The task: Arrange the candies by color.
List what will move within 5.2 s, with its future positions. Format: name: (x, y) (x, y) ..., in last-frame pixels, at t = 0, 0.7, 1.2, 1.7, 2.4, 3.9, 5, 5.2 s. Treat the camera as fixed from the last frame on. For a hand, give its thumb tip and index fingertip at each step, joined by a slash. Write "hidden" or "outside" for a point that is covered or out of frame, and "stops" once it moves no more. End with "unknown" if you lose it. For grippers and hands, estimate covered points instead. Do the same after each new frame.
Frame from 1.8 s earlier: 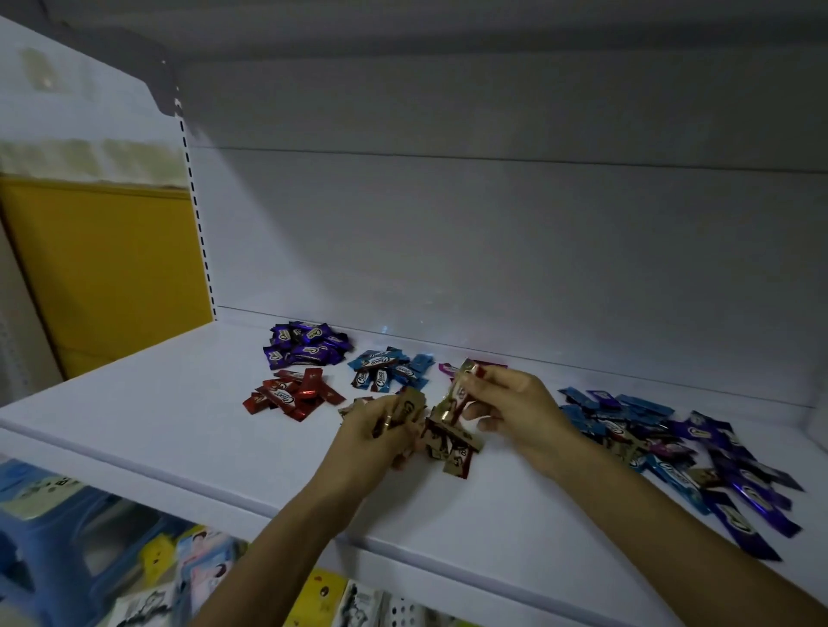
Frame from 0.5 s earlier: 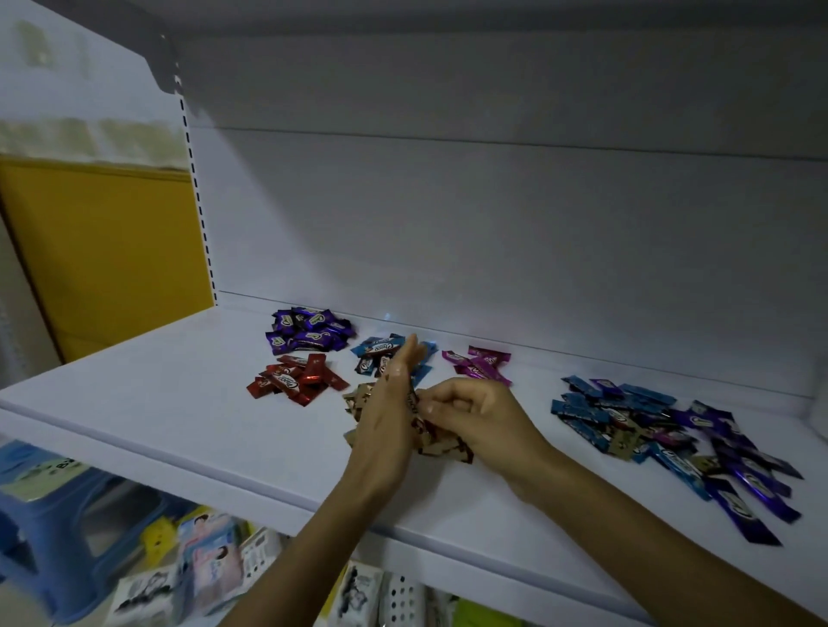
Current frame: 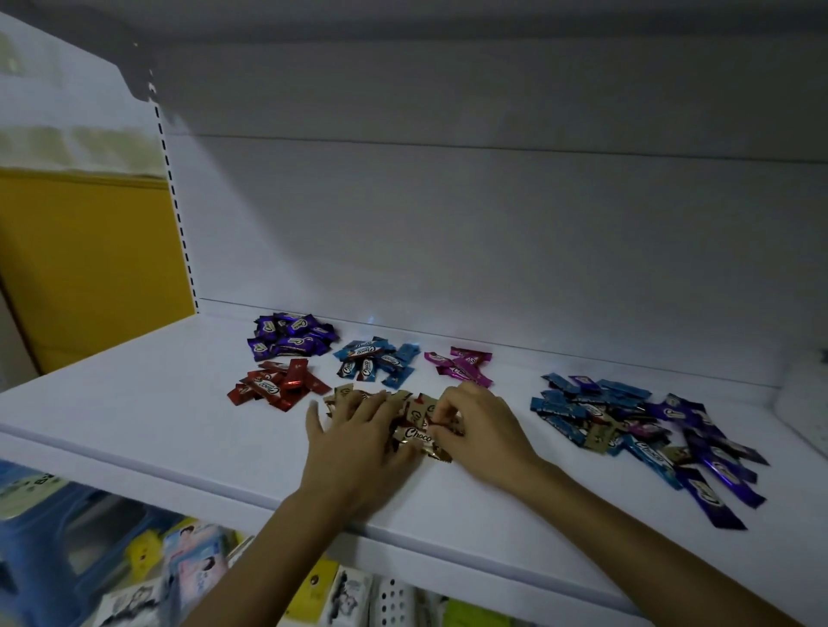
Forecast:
pile of gold candies: (404, 420) (388, 427) stops
pile of mixed candies: (644, 433) (648, 427) (641, 441) (663, 449) (639, 421) stops
handful of mixed candies: hidden hidden hidden hidden (670, 402) (353, 343) (300, 339) (312, 336)
purple candy: hidden hidden hidden hidden hidden (376, 320) (322, 314) (339, 311)
purple candy: hidden hidden hidden hidden hidden (350, 318) (295, 310) (312, 307)
left hand: (416, 431)/(403, 386) (647, 450)/(605, 386) (642, 401)/(618, 383) (713, 480)/(681, 394) (689, 401)/(674, 391) (358, 316)/(349, 325) (298, 314)/(305, 319) (322, 319)/(328, 318)
right hand: (429, 424)/(433, 422) (690, 471)/(685, 412) (683, 398)/(662, 398) (708, 379)/(681, 388) (736, 368)/(696, 379) (378, 355)/(385, 375) (371, 312)/(382, 327) (337, 315)/(339, 321)

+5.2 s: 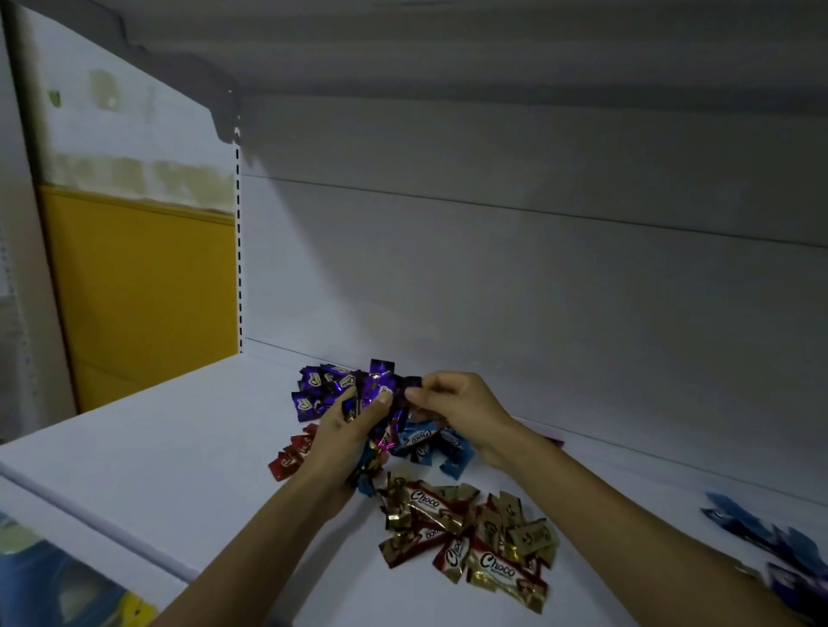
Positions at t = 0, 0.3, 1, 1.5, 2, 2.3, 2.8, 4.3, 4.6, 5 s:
handful of mixed candies: (375, 414) (338, 412) (264, 400) (254, 403) (253, 401) (258, 409) (251, 411) (365, 423) (422, 420) (420, 429)
purple candy: (408, 387) (420, 376) hidden hidden hidden hidden hidden hidden hidden hidden
purple candy: (379, 379) (341, 373) (273, 380) (288, 382) (318, 369) hidden hidden hidden hidden hidden
blue candy: hidden hidden hidden (251, 380) (250, 382) (260, 382) (436, 404) hidden hidden hidden
pink candy: hidden hidden hidden hidden hidden (262, 397) (260, 394) (430, 370) (532, 449) hidden
gold candy: hidden hidden hidden hidden hidden hidden hidden (359, 430) (417, 411) (431, 407)
left hand: (392, 397)/(392, 391) (356, 391)/(354, 384) (288, 398)/(285, 378) (277, 385)/(275, 374) (268, 380)/(271, 380) (281, 391)/(262, 356) (280, 388)/(281, 391) (355, 356)/(390, 375) (384, 364)/(442, 372) (396, 381)/(433, 387)
right hand: (405, 390)/(407, 399) (437, 382)/(432, 385) (274, 360)/(279, 361) (301, 347)/(309, 364) (332, 349)/(338, 356) (259, 373)/(261, 376) (433, 379)/(428, 382) (435, 363)/(433, 363) (543, 429)/(551, 423) (408, 427)/(405, 397)

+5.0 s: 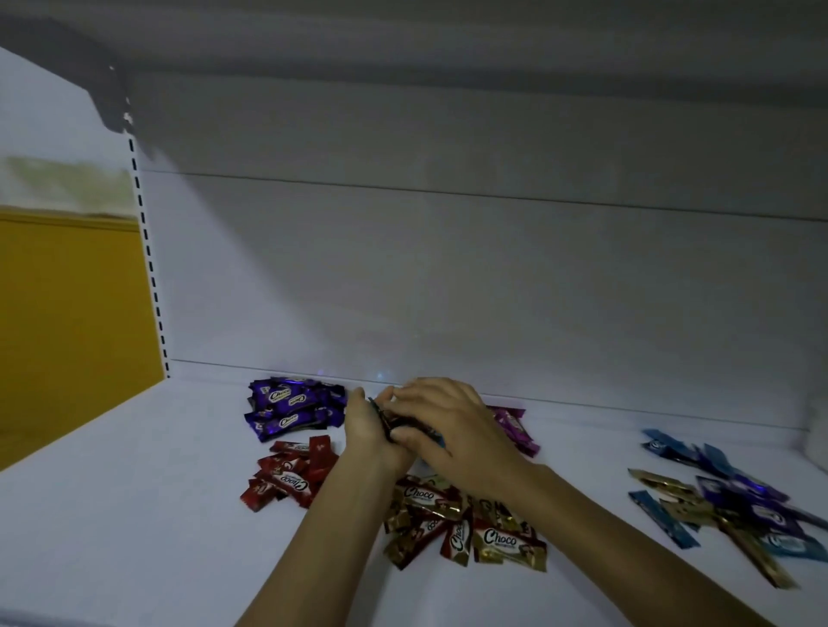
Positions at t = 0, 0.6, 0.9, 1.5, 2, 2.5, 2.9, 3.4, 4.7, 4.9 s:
pile of mixed candies: (724, 498) (724, 498) (724, 498) (724, 498) (724, 498) (724, 498) (724, 498) (709, 502) (761, 540) (762, 542)
handful of mixed candies: (399, 424) (410, 414) (419, 424) (358, 403) (341, 396) hidden hidden hidden hidden hidden
gold candy: (412, 400) (433, 390) (496, 477) (502, 486) hidden hidden hidden hidden hidden hidden
blue candy: hidden hidden (438, 447) (427, 399) hidden hidden hidden hidden hidden hidden
blue candy: hidden hidden hidden (375, 410) (392, 370) hidden hidden hidden hidden hidden
blue candy: hidden hidden hidden (349, 390) (341, 395) (375, 392) hidden hidden hidden hidden
left hand: (366, 380)/(405, 379) (414, 420)/(418, 406) (428, 422)/(425, 406) (370, 401)/(363, 378) (359, 407)/(349, 381) (373, 414)/(374, 394) (405, 440)/(406, 423) (682, 524)/(650, 442) (784, 546)/(705, 453) (790, 584)/(713, 460)
right hand: (393, 425)/(383, 395) (433, 385)/(431, 379) (504, 472)/(499, 462) (427, 380)/(430, 383) (409, 373)/(406, 370) (376, 391)/(376, 396) (425, 408)/(431, 383) (669, 458)/(672, 436) (695, 467)/(691, 478) (705, 459)/(693, 461)

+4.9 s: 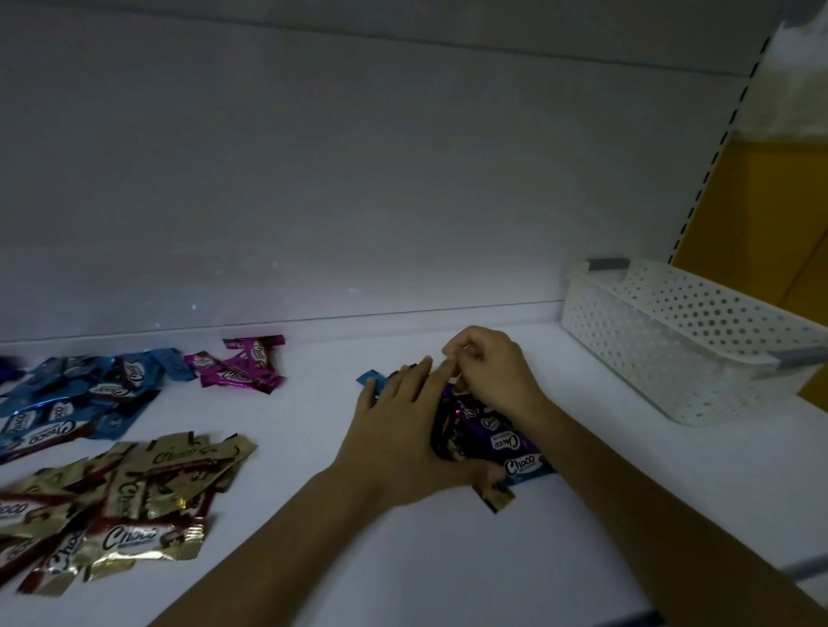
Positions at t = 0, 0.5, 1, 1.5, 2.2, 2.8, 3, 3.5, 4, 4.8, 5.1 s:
pile of mixed candies: (476, 433) (475, 429) (519, 377) stops
handful of mixed candies: hidden hidden (420, 394) (386, 370) (273, 330) outside outside outside outside outside outside
gold candy: hidden hidden hidden hidden hidden hidden hidden outside outside (33, 503) (202, 456)
blue candy: hidden hidden hidden hidden (291, 333) outside outside outside outside outside outside
left hand: (493, 470)/(453, 354) (495, 467)/(447, 366) (432, 382)/(433, 354) (383, 338)/(390, 332) (267, 293)/(279, 292) outside outside outside outside outside/(7, 484) outside
right hand: (456, 352)/(444, 356) (473, 339)/(463, 344) (461, 337)/(455, 344) (461, 347)/(454, 352) (315, 287)/(313, 309) outside outside outside outside (90, 468)/(66, 468) (223, 416)/(213, 402)

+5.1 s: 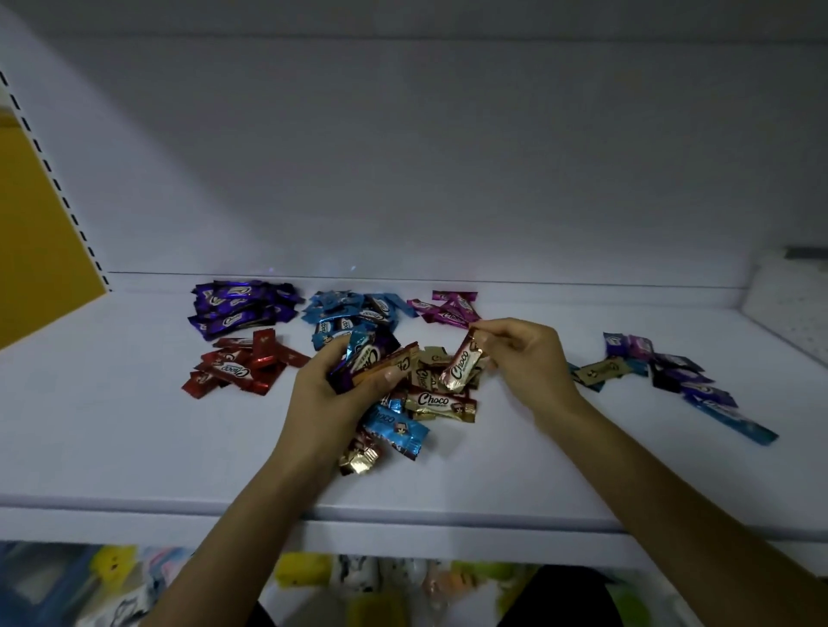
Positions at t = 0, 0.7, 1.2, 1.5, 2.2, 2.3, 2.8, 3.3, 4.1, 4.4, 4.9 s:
handful of mixed candies: (373, 398) (376, 401) (348, 384) (150, 374) (139, 388) (145, 390) (146, 399) (131, 409) (144, 418) (145, 417) (142, 403)
gold candy: (392, 363) (440, 357) hidden hidden hidden hidden hidden hidden hidden hidden hidden
purple candy: (364, 358) (369, 363) (350, 325) (270, 264) hidden hidden hidden hidden hidden hidden hidden
blue candy: hidden hidden hidden (135, 326) (109, 335) (121, 334) (350, 287) hidden hidden hidden hidden
purple candy: hidden hidden hidden hidden hidden hidden (133, 341) (129, 337) (244, 279) hidden hidden
blue candy: (396, 430) (397, 434) (369, 398) (166, 388) (153, 394) (161, 405) (158, 421) (166, 443) (166, 443) (166, 443) (170, 408)
left hand: (396, 375)/(388, 340) (395, 368)/(396, 355) (370, 344)/(370, 326) (160, 322)/(181, 325) (139, 323)/(160, 318) (155, 334)/(162, 323) (147, 328)/(165, 318) (134, 330)/(153, 314) (135, 332)/(146, 316) (137, 335)/(160, 334) (129, 321)/(152, 316)
right hand: (479, 336)/(470, 325) (455, 353)/(454, 349) (370, 316)/(369, 307) (285, 272)/(288, 275) (100, 317)/(98, 319) (115, 325)/(113, 324) (341, 284)/(356, 280) (134, 314)/(156, 309) (236, 282)/(243, 275) (116, 416)/(185, 411) (158, 423)/(152, 395)

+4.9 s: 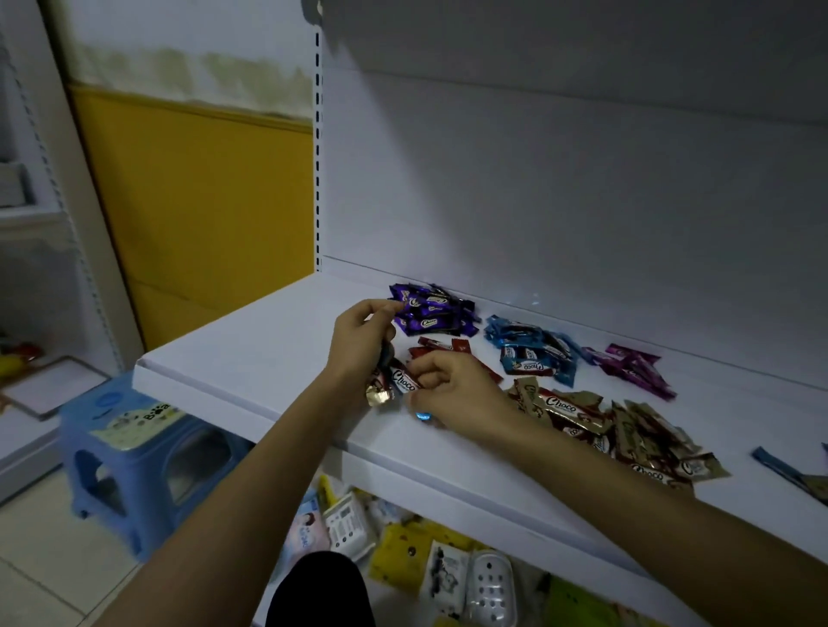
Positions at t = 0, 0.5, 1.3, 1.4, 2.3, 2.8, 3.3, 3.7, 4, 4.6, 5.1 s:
pile of mixed candies: (798, 476) (798, 476) (798, 476) (798, 476) (798, 476) (798, 476) (798, 476) (798, 476) (798, 476) (798, 476) (814, 486)
handful of mixed candies: (380, 378) (478, 333) (507, 312) (512, 313) (557, 353) hidden hidden hidden hidden hidden hidden
blue candy: (409, 389) (560, 309) hidden hidden hidden hidden hidden hidden hidden hidden hidden
gold candy: hidden hidden hidden hidden (573, 340) (612, 413) stops
blue candy: hidden hidden hidden hidden (576, 359) (560, 340) (554, 296) (535, 318) (535, 318) hidden hidden
left hand: (388, 308)/(406, 308) (473, 279)/(485, 275) (514, 298)/(515, 285) (522, 313)/(521, 292) (574, 345)/(583, 326) (548, 346)/(548, 290) (560, 355)/(570, 346) (577, 378)/(583, 388) (576, 379)/(583, 389) (724, 379)/(720, 341) outside
right hand: (402, 399)/(397, 374) (560, 317)/(563, 304) (528, 310)/(521, 300) (540, 310)/(533, 303) (596, 351)/(589, 339) (618, 366)/(611, 348) (558, 296)/(560, 303) (600, 338)/(593, 341) (614, 358)/(611, 355) (730, 381)/(733, 365) outside

